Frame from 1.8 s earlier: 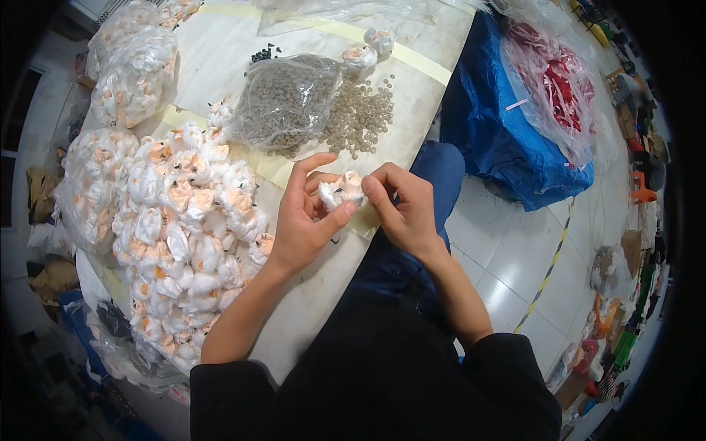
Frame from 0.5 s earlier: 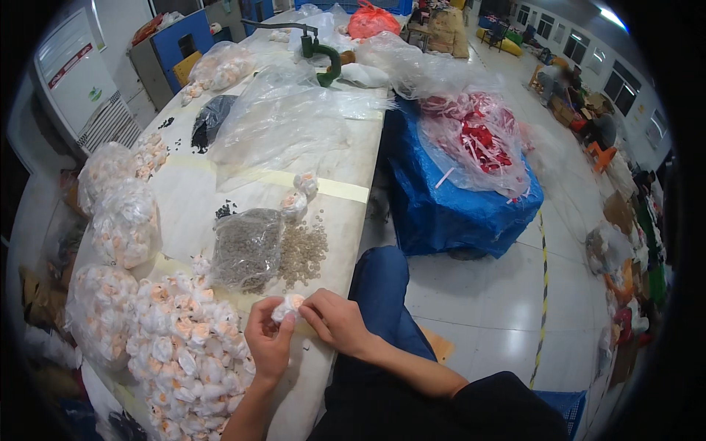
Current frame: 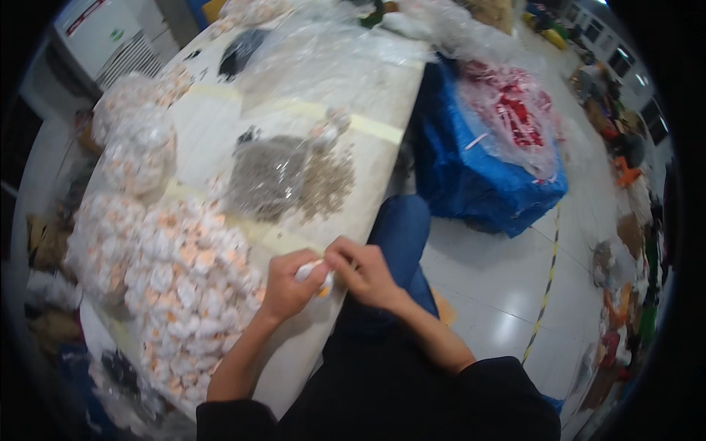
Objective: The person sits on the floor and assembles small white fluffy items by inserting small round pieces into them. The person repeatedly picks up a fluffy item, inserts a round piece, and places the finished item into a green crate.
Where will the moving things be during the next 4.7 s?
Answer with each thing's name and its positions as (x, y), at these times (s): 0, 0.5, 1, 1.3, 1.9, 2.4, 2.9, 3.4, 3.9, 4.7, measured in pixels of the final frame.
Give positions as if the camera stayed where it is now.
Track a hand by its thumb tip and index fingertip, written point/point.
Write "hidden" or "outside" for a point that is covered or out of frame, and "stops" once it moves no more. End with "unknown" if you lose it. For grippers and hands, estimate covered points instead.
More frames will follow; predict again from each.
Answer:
white and peach fabric flower: (316, 276) (308, 267) (246, 279) (214, 252) (225, 247) (228, 250) (222, 248) (219, 222) (141, 239) (309, 260)
left hand: (326, 266)/(320, 273) (312, 256)/(313, 264) (240, 258)/(250, 270) (196, 228)/(212, 236) (211, 229)/(228, 214) (216, 229)/(233, 218) (209, 230)/(224, 222) (202, 210)/(206, 204) (124, 230)/(144, 225) (309, 246)/(310, 254)
right hand: (327, 258)/(329, 259) (332, 225)/(332, 225) (301, 241)/(299, 231) (288, 245)/(284, 236) (312, 221)/(316, 215) (304, 222)/(305, 217) (282, 218)/(282, 215) (278, 208)/(275, 206) (288, 194)/(282, 179) (323, 210)/(325, 205)

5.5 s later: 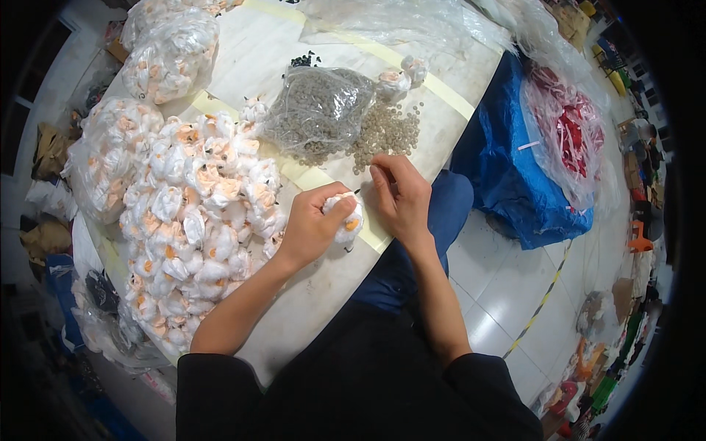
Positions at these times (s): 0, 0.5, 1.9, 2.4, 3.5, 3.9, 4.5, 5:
white and peach fabric flower: (344, 216) (343, 216) (342, 215) (343, 216) (350, 225) (353, 230) (358, 241) (364, 252)
small round plastic washer: hidden hidden hidden (375, 174) (367, 208) (371, 216) (376, 226) hidden
left hand: (352, 200)/(350, 209) (351, 201)/(351, 207) (350, 199)/(350, 207) (349, 200)/(350, 207) (363, 219)/(363, 218) (364, 225)/(363, 219) (365, 235)/(365, 228) (369, 243)/(370, 236)
right hand: (374, 170)/(376, 163) (377, 168)/(376, 179) (376, 179)/(380, 163) (377, 180)/(381, 169) (371, 213)/(369, 203) (377, 223)/(379, 215) (382, 233)/(387, 228) (383, 241)/(387, 236)

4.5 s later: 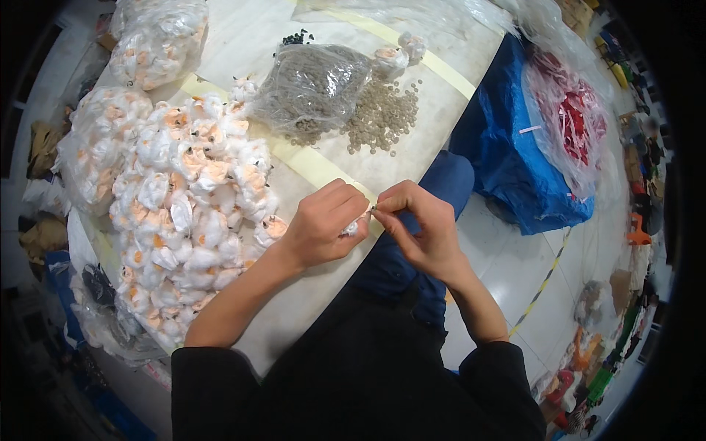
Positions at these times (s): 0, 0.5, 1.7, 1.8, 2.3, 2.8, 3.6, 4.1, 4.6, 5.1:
white and peach fabric flower: (354, 224) (361, 236) (387, 204) (388, 204) (386, 202) (389, 213) (384, 211) (389, 219) (252, 128) hidden
left hand: (362, 218)/(362, 211) (366, 226)/(367, 218) (365, 204)/(364, 190) (366, 203)/(366, 190) (360, 200)/(368, 190) (366, 216)/(378, 188) (364, 207)/(362, 196) (368, 214)/(370, 203) (217, 136)/(210, 134) (96, 201)/(104, 209)
right hand: (380, 216)/(385, 210) (380, 224)/(385, 219) (385, 211)/(394, 195) (387, 211)/(397, 195) (386, 214)/(394, 197) (387, 220)/(393, 202) (383, 218)/(390, 201) (385, 218)/(389, 202) (431, 69)/(430, 58) (420, 36)/(422, 37)

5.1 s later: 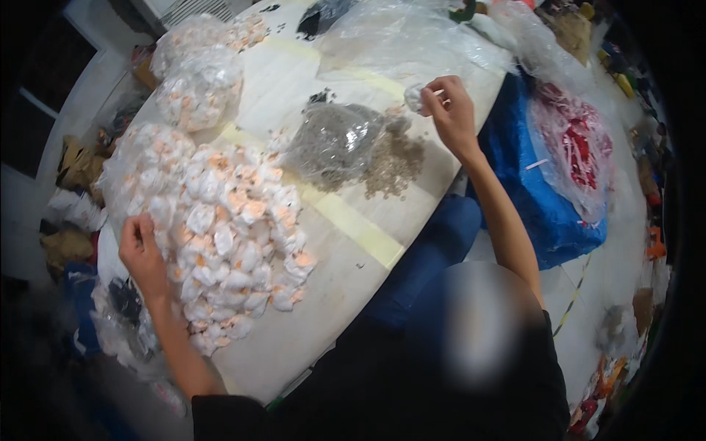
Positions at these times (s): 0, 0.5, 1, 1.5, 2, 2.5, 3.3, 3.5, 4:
white and peach fabric flower: (418, 99) (403, 122) (421, 157) (392, 230) (416, 246) (398, 231) (387, 216) (385, 231) (383, 252)
left hand: (147, 217)/(152, 225) (164, 202)/(164, 203) (163, 202)/(161, 205) (364, 218)/(359, 178) (408, 234)/(411, 219) (387, 227)/(396, 226) (387, 232)/(391, 216) (395, 231)/(391, 203) (393, 250)/(392, 248)
right hand: (425, 93)/(427, 93) (413, 130)/(416, 122) (427, 167)/(428, 163) (397, 219)/(392, 221) (423, 188)/(421, 192) (396, 184)/(393, 191) (401, 223)/(402, 228) (400, 241)/(401, 241) (402, 241)/(401, 252)

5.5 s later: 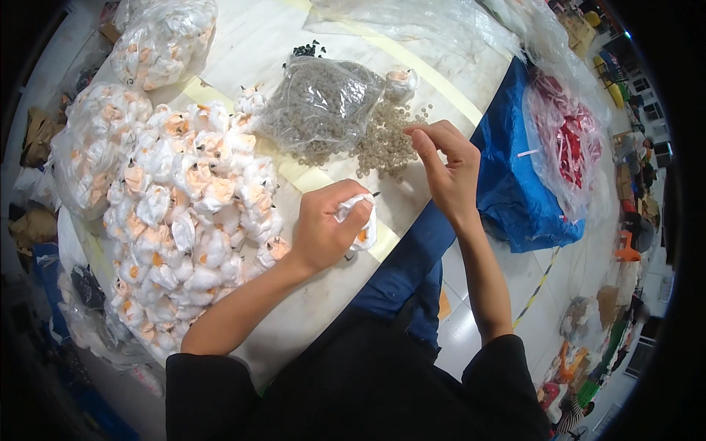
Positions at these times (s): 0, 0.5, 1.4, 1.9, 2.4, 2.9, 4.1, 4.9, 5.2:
white and peach fabric flower: (359, 220) (364, 228) (371, 238) (374, 243) (373, 245) (389, 201) (365, 201) (365, 200) (371, 198)
small round plastic washer: (407, 131) (386, 204) (391, 220) (393, 226) hidden hidden hidden hidden hidden
left hand: (367, 206)/(365, 206) (373, 213)/(370, 215) (380, 229)/(382, 225) (382, 237)/(383, 231) (381, 241)/(384, 235) (381, 217)/(379, 182) (374, 207)/(372, 191) (370, 214)/(366, 189) (376, 216)/(374, 189)
right hand: (413, 137)/(407, 134) (395, 201)/(383, 198) (395, 226)/(398, 216) (399, 233)/(402, 230) (397, 241)/(401, 235) (396, 228)/(397, 220) (380, 221)/(389, 214) (378, 209)/(381, 211) (383, 208)/(386, 205)

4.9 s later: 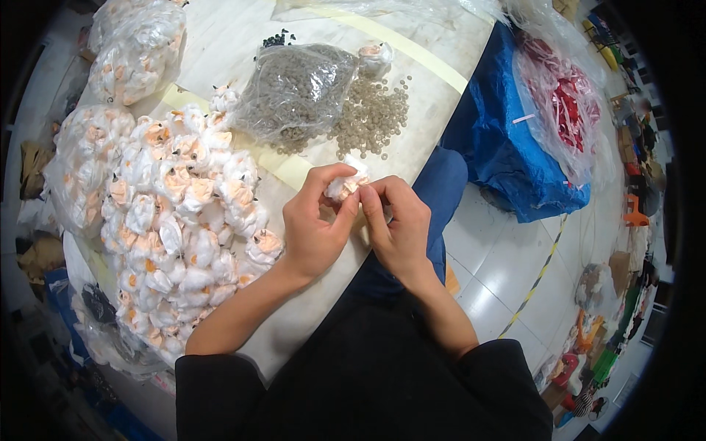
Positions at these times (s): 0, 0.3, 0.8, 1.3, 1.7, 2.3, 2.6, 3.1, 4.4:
white and peach fabric flower: (349, 182) (354, 179) (361, 170) (358, 207) (352, 208) (336, 196) (331, 188) (334, 192) (350, 204)
left hand: (355, 195)/(347, 170) (362, 197)/(356, 169) (363, 197)/(357, 168) (379, 203)/(371, 191) (366, 205)/(361, 205) (348, 191)/(342, 197) (340, 183)/(337, 187) (341, 180)/(340, 185) (361, 201)/(359, 203)
right hand: (363, 189)/(367, 192) (368, 188)/(372, 185) (374, 178)/(369, 183) (376, 195)/(376, 201) (371, 195)/(372, 198) (378, 155)/(378, 155) (355, 120)/(353, 113) (373, 120)/(373, 122) (372, 197)/(377, 192)

